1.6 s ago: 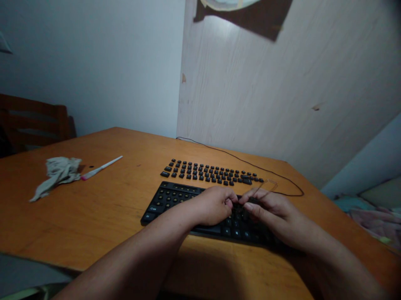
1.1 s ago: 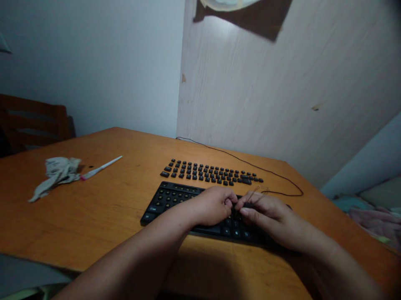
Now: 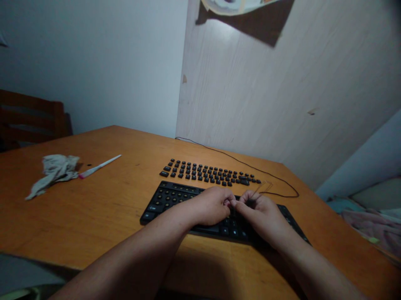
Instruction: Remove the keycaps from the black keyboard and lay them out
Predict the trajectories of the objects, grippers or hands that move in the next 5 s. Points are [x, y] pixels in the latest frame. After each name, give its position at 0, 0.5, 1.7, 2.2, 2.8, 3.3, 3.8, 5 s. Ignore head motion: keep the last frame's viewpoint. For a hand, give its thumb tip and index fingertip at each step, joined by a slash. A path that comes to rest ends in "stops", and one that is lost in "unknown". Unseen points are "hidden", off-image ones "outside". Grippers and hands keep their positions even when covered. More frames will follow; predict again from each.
wire keycap puller: [251, 203] [255, 199] [257, 198] [257, 199] [246, 203] [253, 202] [265, 183] [254, 174]
black keycap: hidden hidden hidden [235, 197] [232, 194] [236, 192] [249, 180] [243, 168]
left hand: [227, 208]/[234, 211] [222, 214]/[235, 214] [237, 206]/[237, 201] [233, 201]/[236, 196] [230, 200]/[235, 196] [226, 191]/[228, 185] [216, 177]/[216, 172] [215, 176]/[213, 175]
right hand: [231, 201]/[240, 208] [241, 200]/[248, 201] [241, 192]/[243, 200] [243, 194]/[237, 188] [235, 202]/[233, 195] [242, 197]/[239, 192] [254, 182]/[253, 180] [247, 172]/[244, 167]

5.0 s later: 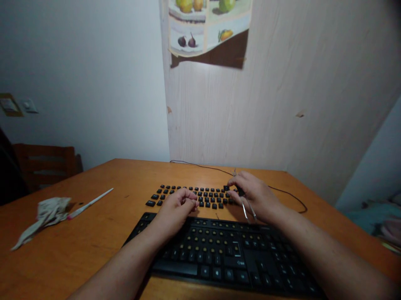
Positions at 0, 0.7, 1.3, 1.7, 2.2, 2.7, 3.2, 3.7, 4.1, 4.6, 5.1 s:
wire keycap puller: [241, 193] [239, 200] [239, 206] [239, 206] [238, 206] [238, 205] [238, 205] [242, 197] [261, 183] [265, 190] [253, 214]
black keycap: [226, 188] [228, 200] [227, 206] stops
left hand: [197, 202]/[197, 200] [197, 201]/[197, 200] [196, 200]/[196, 200] [196, 200]/[196, 200] [196, 200]/[197, 200] [196, 200]/[196, 200] [197, 200]/[197, 200] [197, 200]/[197, 201] [199, 204]/[201, 205] [202, 208]/[202, 210] [203, 211]/[203, 213]
right hand: [232, 192]/[229, 187] [233, 202]/[231, 199] [232, 210]/[232, 207] [232, 210]/[231, 207] [231, 210]/[232, 207] [232, 211]/[232, 208] [233, 210]/[231, 208] [233, 200]/[231, 196] [246, 183]/[244, 184] [246, 195]/[253, 200] [236, 216]/[244, 225]

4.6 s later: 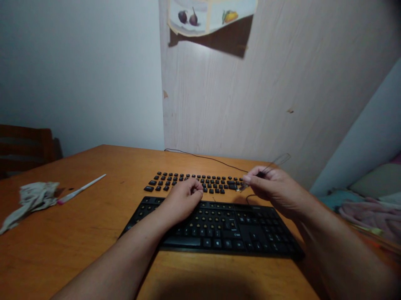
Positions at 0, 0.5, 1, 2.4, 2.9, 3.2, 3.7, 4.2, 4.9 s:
wire keycap puller: [262, 173] [250, 195] [264, 189] [235, 213] [236, 209] [235, 209] [237, 208] [239, 206] [247, 194]
left hand: [202, 192]/[202, 194] [202, 195]/[202, 197] [194, 186]/[195, 187] [182, 167]/[181, 170] [208, 201]/[209, 203] [208, 206]/[211, 207] [216, 224]/[214, 211] [215, 226]/[214, 211] [226, 215]/[224, 204]
right hand: [245, 178]/[250, 183] [235, 196]/[241, 205] [246, 190]/[252, 197] [224, 217]/[229, 224] [225, 213]/[229, 218] [223, 214]/[228, 221] [229, 213]/[230, 213] [231, 208]/[233, 208] [233, 196]/[237, 199]

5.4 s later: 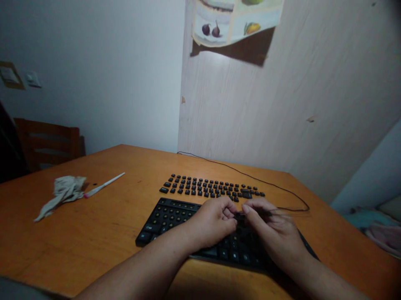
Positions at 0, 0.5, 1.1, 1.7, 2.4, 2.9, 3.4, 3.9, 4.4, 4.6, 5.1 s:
wire keycap puller: [263, 214] [250, 222] [253, 220] [257, 200] [253, 202] [258, 197] [295, 204] [316, 218] [318, 220] [320, 220] [322, 219]
black keycap: [239, 217] [236, 215] [236, 213] [247, 198] [242, 199] stops
left hand: [236, 224]/[237, 218] [233, 217]/[231, 205] [231, 210]/[228, 201] [206, 176]/[200, 174] [206, 175]/[200, 173] [205, 175]/[200, 173] [198, 172]/[195, 170] [174, 159]/[173, 158] [150, 175]/[149, 175] [154, 183]/[154, 184] [165, 191]/[166, 193]
right hand: [247, 210]/[243, 213] [240, 222]/[234, 211] [243, 218]/[240, 212] [252, 202]/[249, 202] [247, 202]/[243, 201] [250, 198]/[247, 195] [278, 198]/[275, 196] [301, 209]/[297, 208] [302, 210]/[297, 212] [303, 209]/[298, 214] [305, 209]/[299, 216]

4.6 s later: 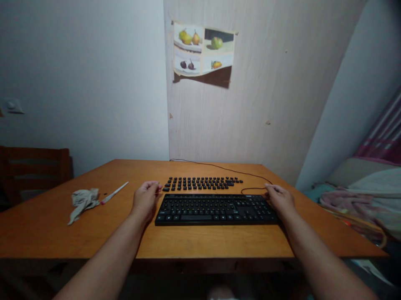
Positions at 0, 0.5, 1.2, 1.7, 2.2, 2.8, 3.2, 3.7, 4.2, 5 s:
left hand: [160, 183]/[160, 185] [169, 188]/[169, 191] [168, 186]/[170, 192] [167, 186]/[169, 192] stops

